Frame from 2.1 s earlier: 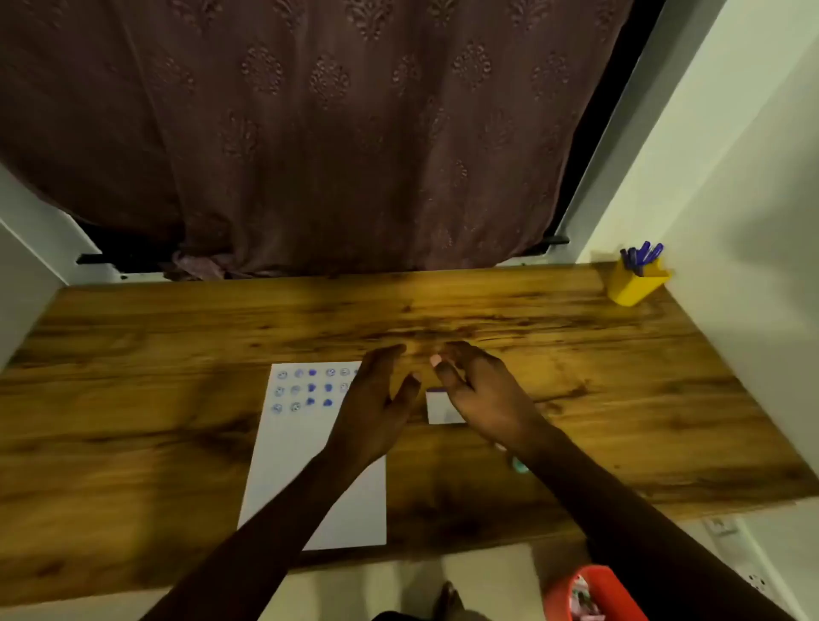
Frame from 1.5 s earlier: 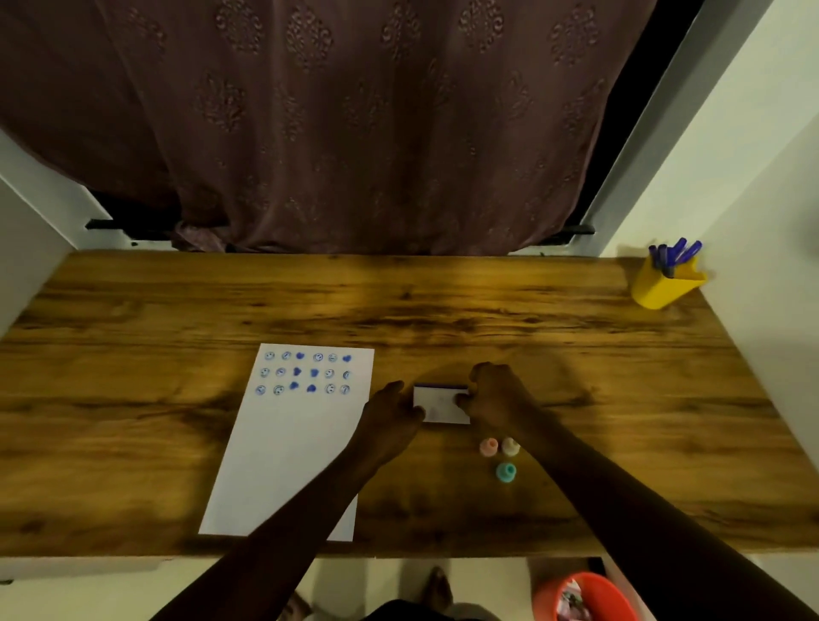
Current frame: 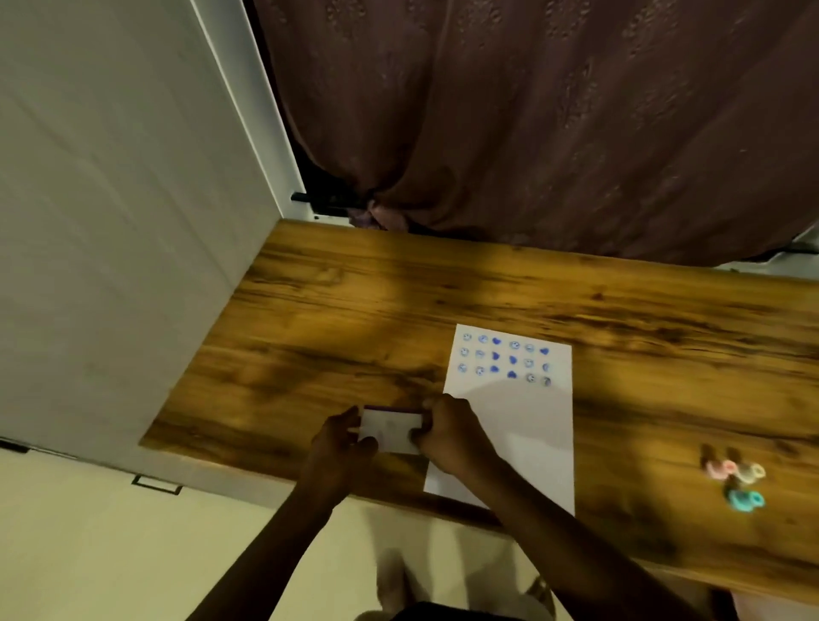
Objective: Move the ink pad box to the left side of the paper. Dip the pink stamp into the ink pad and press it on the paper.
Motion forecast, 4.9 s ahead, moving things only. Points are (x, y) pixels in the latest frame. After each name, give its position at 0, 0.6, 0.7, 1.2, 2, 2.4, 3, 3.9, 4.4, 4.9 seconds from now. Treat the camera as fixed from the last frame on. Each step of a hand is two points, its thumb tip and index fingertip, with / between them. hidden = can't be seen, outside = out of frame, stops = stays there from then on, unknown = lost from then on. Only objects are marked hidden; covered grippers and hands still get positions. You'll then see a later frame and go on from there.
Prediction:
ink pad box with white lid: (392, 430) (376, 447) (376, 447) (382, 447) (380, 433) (380, 430) (380, 427) stops
small pink stamp: (719, 469) (719, 469) (719, 469) (719, 469) (719, 469) (719, 469) (719, 469) (719, 469) (708, 457) (577, 434)
left hand: (371, 443)/(366, 419) (362, 465)/(356, 431) (364, 458)/(357, 421) (370, 463)/(385, 433) (375, 404)/(392, 396) (378, 405)/(395, 380) (379, 403)/(389, 377) (656, 469)/(648, 441) (645, 476)/(639, 451) (562, 444)/(574, 410)
right hand: (407, 428)/(418, 407) (390, 444)/(406, 420) (389, 444)/(407, 421) (398, 464)/(406, 432) (393, 460)/(407, 424) (393, 459)/(407, 429) (397, 460)/(410, 440) (727, 479)/(725, 448) (717, 457)/(715, 454) (595, 423)/(583, 428)

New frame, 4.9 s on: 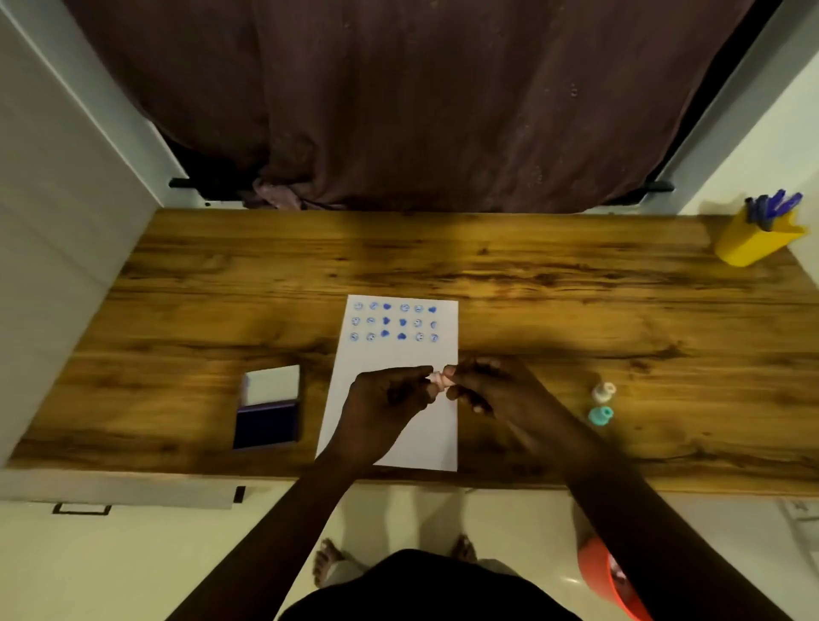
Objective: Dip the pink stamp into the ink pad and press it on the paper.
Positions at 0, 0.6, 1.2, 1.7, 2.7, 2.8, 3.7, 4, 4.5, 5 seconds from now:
small pink stamp: (440, 380) (316, 392) (245, 430) (249, 433) (353, 342) (350, 343) (349, 345) (357, 330) (358, 386) (407, 400)
left hand: (426, 391)/(430, 359) (271, 404)/(276, 396) (164, 420)/(162, 411) (188, 413)/(188, 405) (230, 400)/(235, 390) (231, 401)/(233, 390) (246, 389)/(247, 379) (250, 388)/(252, 378) (339, 395)/(340, 377) (391, 411)/(396, 386)
right hand: (448, 367)/(443, 374) (304, 390)/(320, 391) (237, 433)/(242, 420) (256, 437)/(257, 432) (344, 346)/(356, 337) (342, 344)/(353, 337) (341, 348)/(354, 337) (346, 331)/(359, 328) (350, 385)/(354, 377) (405, 404)/(400, 393)

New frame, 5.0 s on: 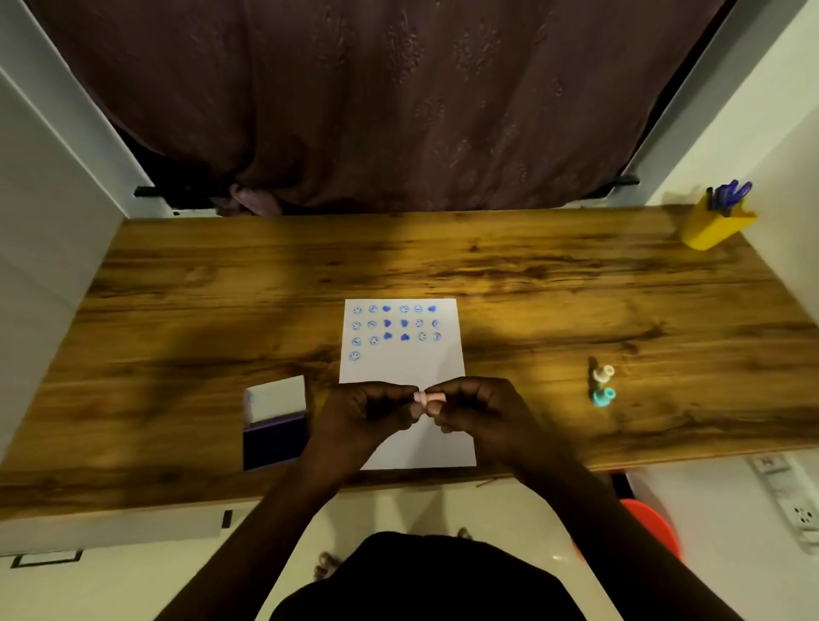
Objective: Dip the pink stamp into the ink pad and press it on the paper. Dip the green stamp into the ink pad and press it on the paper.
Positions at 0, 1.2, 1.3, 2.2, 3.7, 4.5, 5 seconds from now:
small pink stamp: (430, 399) (508, 435) stops
small green stamp: (603, 397) (603, 397) (603, 397) (588, 389) (299, 430) (291, 444) (289, 438)
left hand: (415, 412)/(417, 387) (478, 424)/(484, 408) (480, 423)/(483, 409) (482, 413)/(487, 400) (235, 436)/(236, 420) (209, 448)/(212, 433) (218, 437)/(212, 414)
right hand: (430, 404)/(423, 393) (505, 433)/(506, 425) (504, 434)/(506, 424) (580, 388)/(589, 391) (291, 438)/(290, 418) (288, 457)/(286, 440) (283, 445)/(281, 420)

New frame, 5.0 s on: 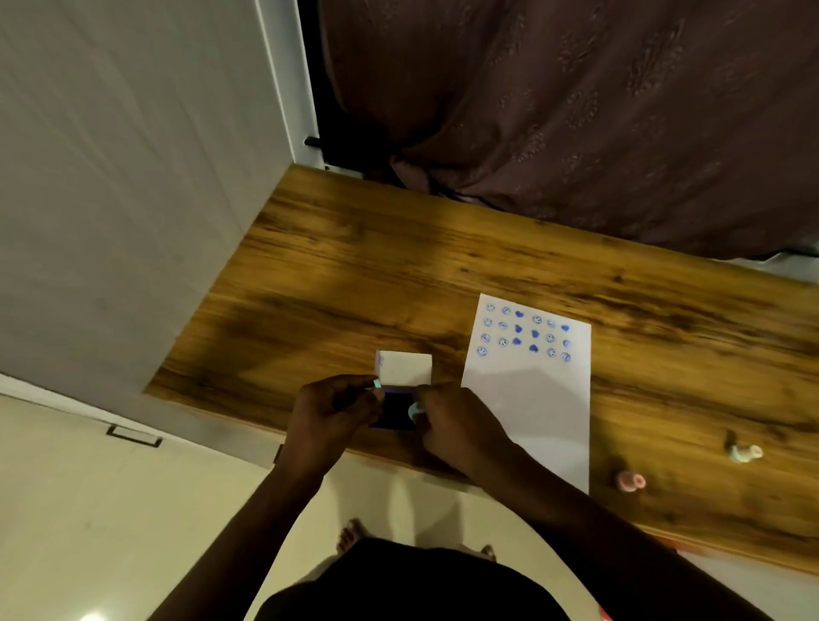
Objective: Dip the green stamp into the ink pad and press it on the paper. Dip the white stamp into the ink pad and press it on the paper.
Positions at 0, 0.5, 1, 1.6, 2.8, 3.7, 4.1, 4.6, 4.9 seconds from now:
small green stamp: (415, 411) (511, 353) (502, 349) (501, 349) (594, 406) (670, 447) (689, 480) (665, 491) (663, 492)
left hand: (377, 392)/(382, 370) (403, 397)/(406, 377) (399, 394)/(401, 375) (413, 381)/(413, 368) (564, 420)/(575, 385) (657, 454)/(687, 430) (649, 472)/(660, 441) (643, 465)/(652, 446) (643, 463)/(654, 445)
right hand: (414, 416)/(413, 392) (506, 357)/(514, 350) (497, 352)/(504, 341) (494, 357)/(505, 345) (599, 413)/(593, 397) (695, 437)/(667, 448) (695, 481)/(699, 483) (668, 496)/(671, 484) (684, 485)/(697, 475)

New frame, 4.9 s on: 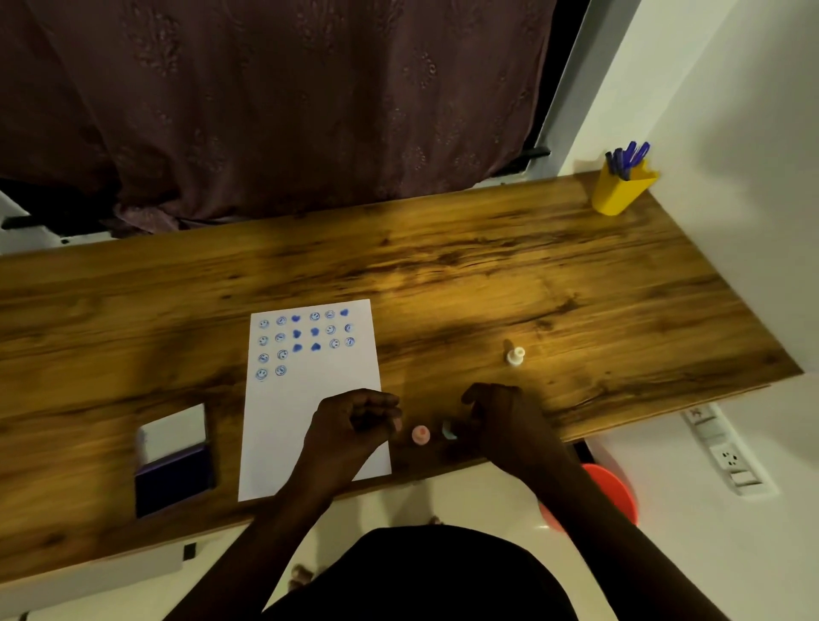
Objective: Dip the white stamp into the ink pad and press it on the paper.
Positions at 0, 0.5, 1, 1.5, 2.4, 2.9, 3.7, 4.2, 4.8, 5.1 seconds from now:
small white stamp: (514, 356) (480, 352) (437, 347) (337, 394) (155, 473) (127, 503) (140, 501) (188, 420) (292, 358) (289, 362)
left hand: (398, 422)/(400, 402) (397, 419)/(398, 400) (385, 397)/(383, 378) (330, 400)/(318, 366) (54, 507)/(60, 495) outside/(5, 533) (35, 514)/(40, 499) (88, 484)/(97, 464) (161, 446)/(162, 436) (157, 445)/(159, 435)
right hand: (451, 420)/(466, 403) (510, 355)/(520, 342) (442, 334)/(445, 350) (346, 378)/(344, 383) (150, 477)/(154, 461) (116, 510)/(128, 489) (141, 515)/(142, 486) (179, 427)/(187, 422) (286, 361)/(295, 352) (279, 365)/(293, 355)

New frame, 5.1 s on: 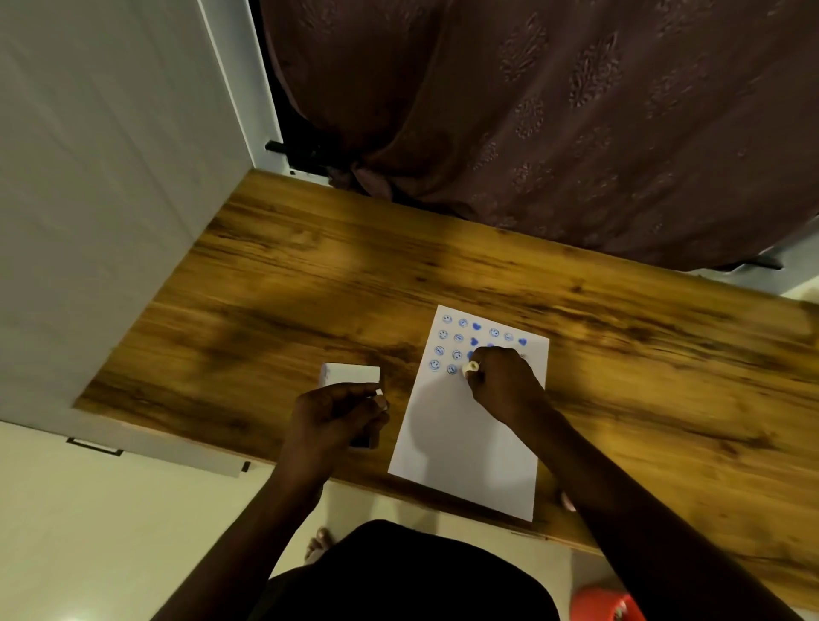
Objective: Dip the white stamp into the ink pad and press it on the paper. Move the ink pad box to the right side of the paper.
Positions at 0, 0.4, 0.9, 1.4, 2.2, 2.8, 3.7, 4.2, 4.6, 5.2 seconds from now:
ink pad box with white lid: (352, 376) (352, 376) (352, 376) (352, 376) (352, 376) (352, 376) (352, 376) (352, 376) (352, 376) (344, 406)
small white stamp: (470, 368) (467, 369) (469, 369) (496, 394) (534, 444) (597, 450) hidden hidden (589, 479) (589, 479)
left hand: (378, 399)/(381, 390) (385, 396)/(386, 389) (390, 395)/(395, 388) (438, 419)/(441, 396) (510, 444)/(530, 411) (576, 463)/(597, 430) (526, 449)/(536, 430) (417, 406)/(424, 400) (314, 396)/(313, 382) (312, 446)/(311, 401)
right hand: (463, 367)/(472, 362) (463, 375)/(473, 359) (465, 369)/(472, 363) (494, 398)/(494, 385) (529, 448)/(524, 429) (598, 448)/(598, 451) (588, 465)/(596, 445) (495, 397)/(498, 395) (402, 390)/(406, 385) (372, 383)/(375, 367)

